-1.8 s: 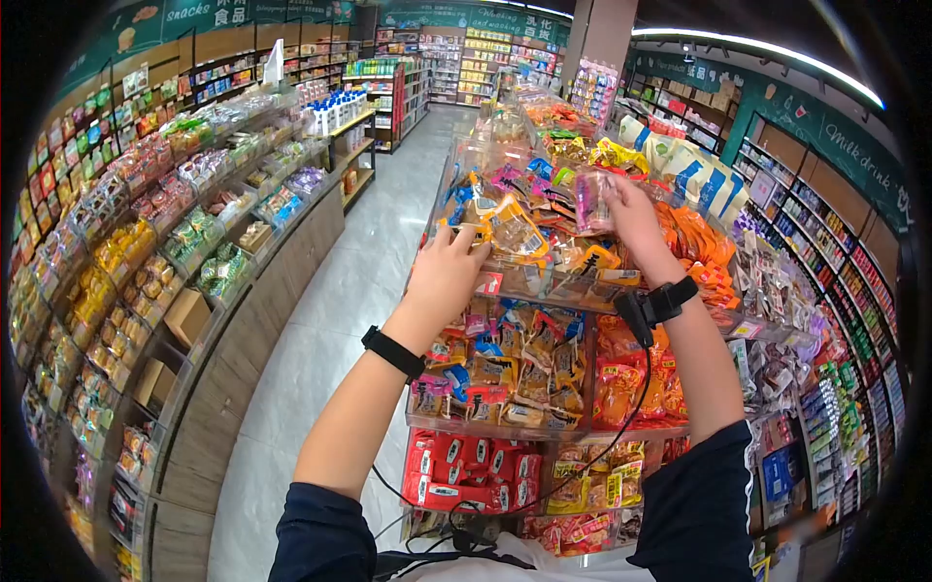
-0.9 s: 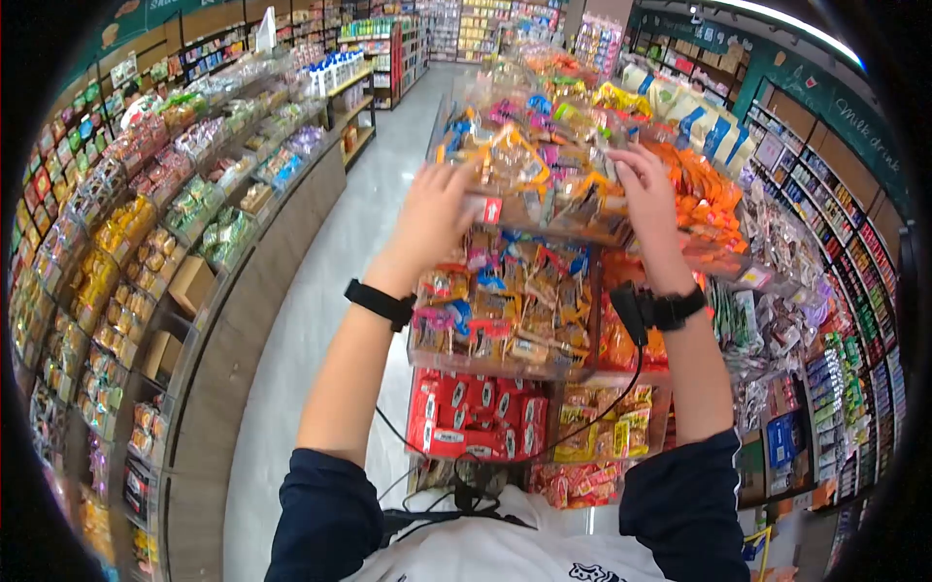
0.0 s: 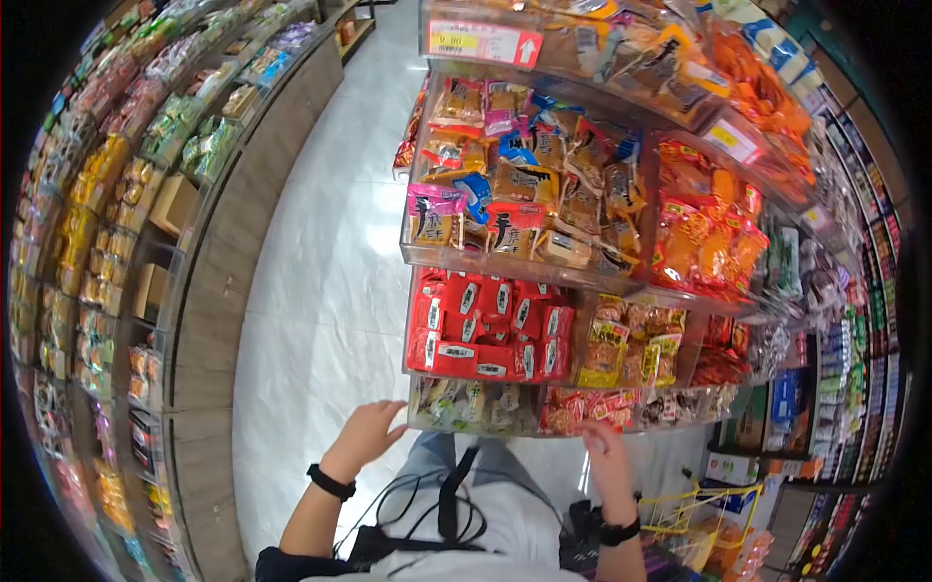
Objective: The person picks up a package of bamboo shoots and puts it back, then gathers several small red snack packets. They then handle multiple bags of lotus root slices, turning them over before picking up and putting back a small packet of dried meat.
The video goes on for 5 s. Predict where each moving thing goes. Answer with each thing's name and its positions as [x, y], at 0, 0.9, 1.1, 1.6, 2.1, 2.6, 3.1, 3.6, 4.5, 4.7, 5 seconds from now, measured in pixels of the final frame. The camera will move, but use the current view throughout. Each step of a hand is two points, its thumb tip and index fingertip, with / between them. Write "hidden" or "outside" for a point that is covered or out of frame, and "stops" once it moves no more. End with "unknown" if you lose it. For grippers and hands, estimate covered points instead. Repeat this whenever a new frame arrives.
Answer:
clear bamboo shoot package with panda print: hidden hidden hidden [464, 384] [451, 427] [440, 443] [435, 450] [448, 448] [457, 443] [476, 421] [486, 393]
clear package of brown bamboo shoot: hidden hidden hidden hidden hidden hidden hidden [496, 416] [450, 449] [473, 431] [491, 392]
left hand: [405, 428]/[403, 406] [465, 438]/[460, 417] [465, 432]/[457, 412] [474, 410]/[459, 389] [465, 466]/[458, 443] [451, 478]/[448, 461] [443, 485]/[445, 468] [451, 472]/[451, 448] [460, 478]/[459, 465] [478, 464]/[471, 445] [502, 438]/[485, 415]
right hand: [583, 436]/[580, 428] [493, 442]/[489, 436] [490, 406]/[500, 393] [473, 395]/[488, 387] [485, 405]/[497, 379] [475, 412]/[472, 383] [458, 402]/[448, 392] [500, 440]/[509, 421] [495, 415]/[498, 397] [501, 418]/[509, 402] [490, 417]/[505, 394]

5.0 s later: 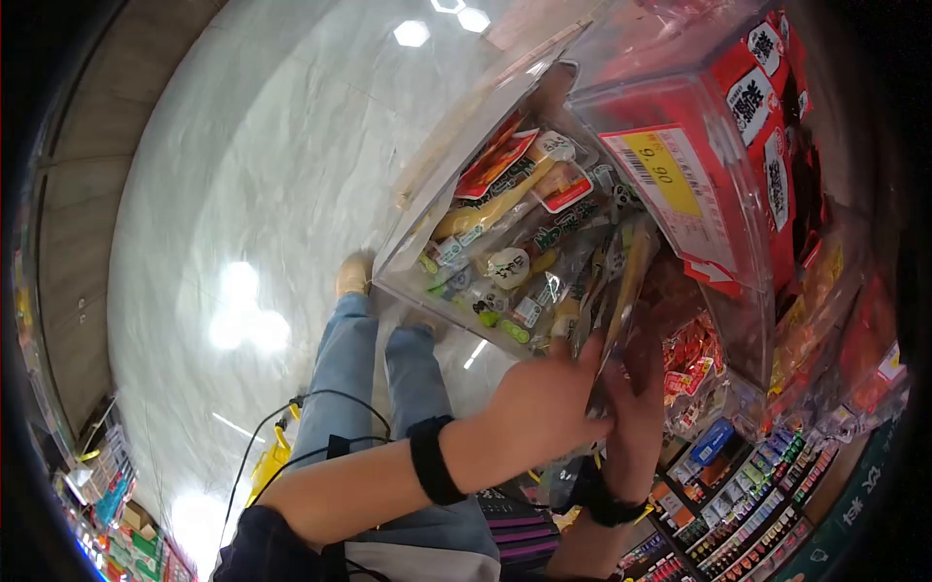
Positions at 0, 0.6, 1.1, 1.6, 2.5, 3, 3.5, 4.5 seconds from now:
clear bamboo shoot package with panda print: [612, 298] [571, 270] [612, 286] [596, 287] hidden hidden hidden hidden
clear package of brown bamboo shoot: [626, 306] [613, 276] [624, 293] [613, 294] hidden hidden hidden hidden
small red snack packet: [562, 186] [562, 186] [562, 186] [562, 186] [562, 186] [562, 186] [556, 194] [592, 203]
left hand: [605, 422]/[579, 345] [553, 367]/[578, 306] [568, 344]/[591, 289] [557, 351]/[577, 298] [621, 325]/[640, 268] [569, 378]/[590, 347] [560, 366]/[571, 327] [513, 350]/[527, 283]
right hand: [608, 364]/[640, 322] [603, 351]/[622, 320] [563, 398]/[593, 342] [590, 378]/[596, 338] [586, 380]/[595, 350] [591, 305]/[586, 302] [570, 201]/[584, 172] [641, 239]/[638, 229]

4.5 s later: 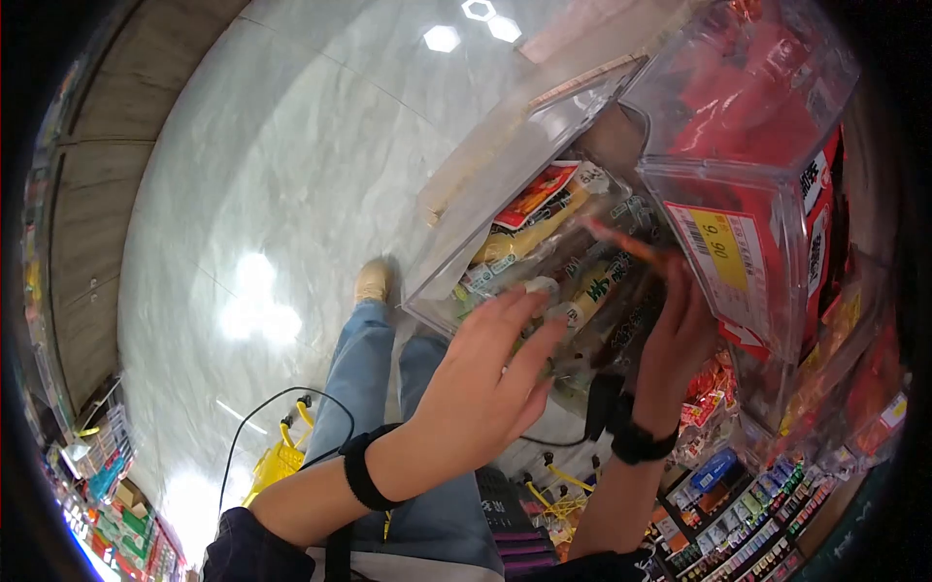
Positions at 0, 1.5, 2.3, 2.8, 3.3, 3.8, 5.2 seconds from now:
small red snack packet: [629, 244] [481, 384] [475, 345] [483, 325] [476, 325] [578, 425] [344, 360]
bunch of small red snack packets: [534, 195] [524, 204] [586, 362] [492, 402] [484, 400] [571, 474] [357, 430]
left hand: [541, 388]/[563, 328] [466, 406]/[465, 383] [472, 400]/[496, 369] [488, 392]/[496, 381] [477, 402]/[483, 381] [573, 495]/[575, 458] [359, 445]/[358, 412]
right hand: [673, 284]/[670, 272] [558, 209]/[554, 189] [598, 409]/[590, 400] [521, 466]/[543, 448] [566, 498]/[561, 476] [567, 486]/[564, 483] [498, 186]/[494, 186]

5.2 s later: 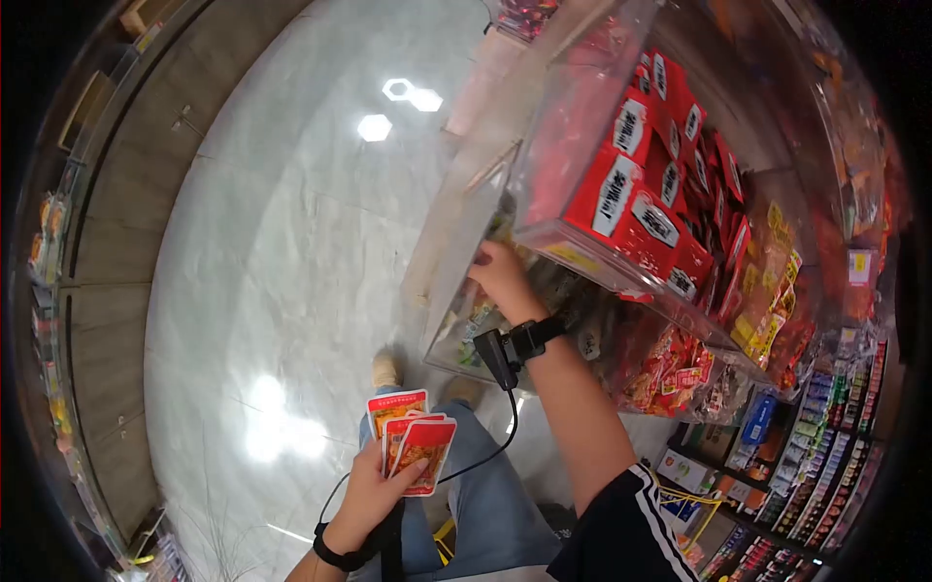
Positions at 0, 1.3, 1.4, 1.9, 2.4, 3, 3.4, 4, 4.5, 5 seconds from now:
small red snack packet: [396, 409] [408, 389] [408, 387] [433, 499] hidden [800, 513] [824, 506] [834, 491] [830, 483] [818, 479]
bunch of small red snack packets: [419, 451] [433, 425] [433, 425] [466, 554] hidden [780, 535] [803, 543] [814, 528] [811, 521] [794, 518]
left hand: [423, 462]/[416, 442] [438, 432]/[423, 413] [438, 433]/[425, 413] [473, 569]/[462, 514] unknown
right hand: [462, 263]/[459, 264] [460, 332]/[471, 296] [455, 325]/[466, 294] [690, 540]/[696, 525] outside [784, 541]/[783, 516] [789, 511]/[787, 503] [796, 519]/[797, 507] [799, 518]/[797, 511] [800, 545]/[801, 533]

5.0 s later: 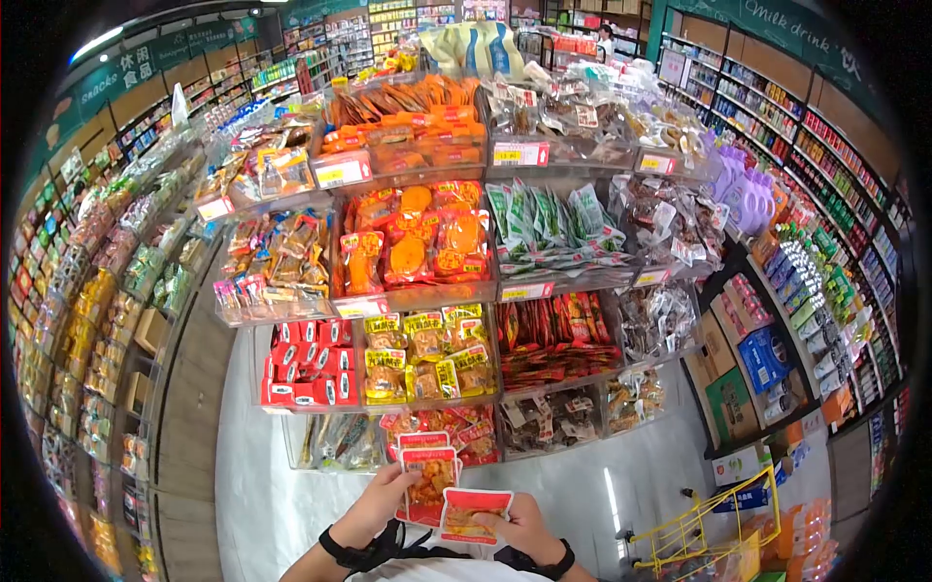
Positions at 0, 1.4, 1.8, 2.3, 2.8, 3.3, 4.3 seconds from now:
small red snack packet: [422, 442] [397, 492] [451, 483] [410, 512] [364, 506] [357, 492] [355, 488]
bunch of small red snack packets: [431, 486] [401, 581] [411, 558] [410, 548] [452, 529] [491, 508] [492, 508]
left hand: [417, 472]/[427, 469] outside/[393, 576] [359, 538]/[357, 548] [390, 555]/[400, 513] [374, 514]/[386, 496] [356, 509]/[351, 480] [360, 516]/[335, 492]
right hand: [473, 518]/[469, 503] [428, 548]/[417, 543] [448, 550]/[446, 560] [456, 535]/[452, 521] [445, 541]/[441, 523] [492, 525]/[514, 500] [493, 529]/[512, 501]

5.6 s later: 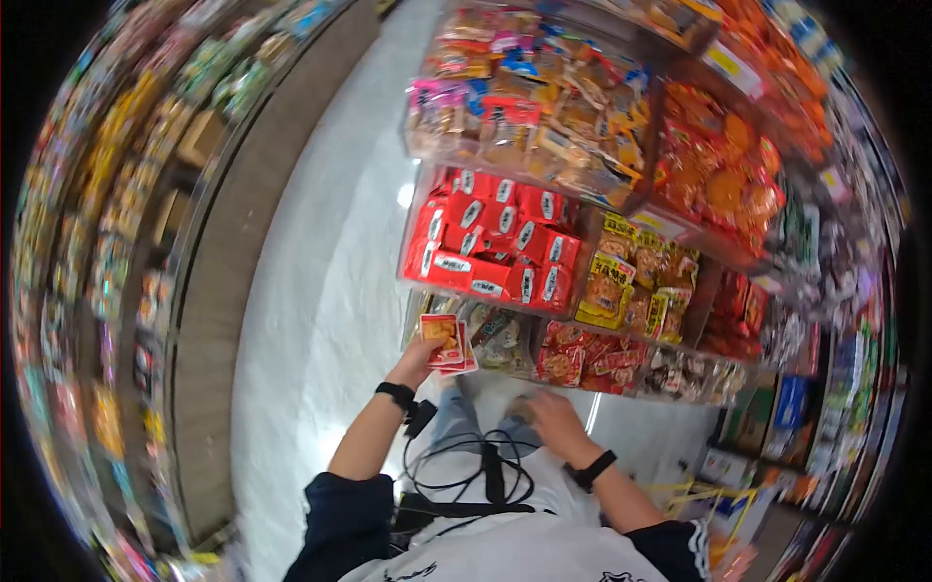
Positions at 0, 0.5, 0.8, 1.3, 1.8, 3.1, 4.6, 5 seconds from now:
small red snack packet: [440, 338] hidden hidden hidden hidden [470, 308] stops
bunch of small red snack packets: [457, 355] hidden hidden hidden hidden [465, 315] stops
red bag of lotus root slices: [559, 362] [559, 362] [559, 362] [559, 362] [565, 364] [568, 407] [535, 358] [551, 359]
red bag of lotus root slices: hidden hidden hidden hidden hidden [587, 359] [588, 385] [550, 392]
left hand: [443, 339]/[447, 330] [452, 285]/[453, 282] [457, 312]/[455, 302] [481, 334]/[486, 312] [552, 382]/[558, 357] [560, 413]/[573, 400] [543, 363]/[539, 347] [559, 369]/[558, 354]
right hand: [541, 420]/[529, 403] [563, 503]/[560, 495] [558, 505]/[555, 497] [586, 481]/[585, 472] [579, 375]/[581, 368] [600, 342]/[598, 341] [584, 392]/[585, 392] [560, 392]/[560, 377]

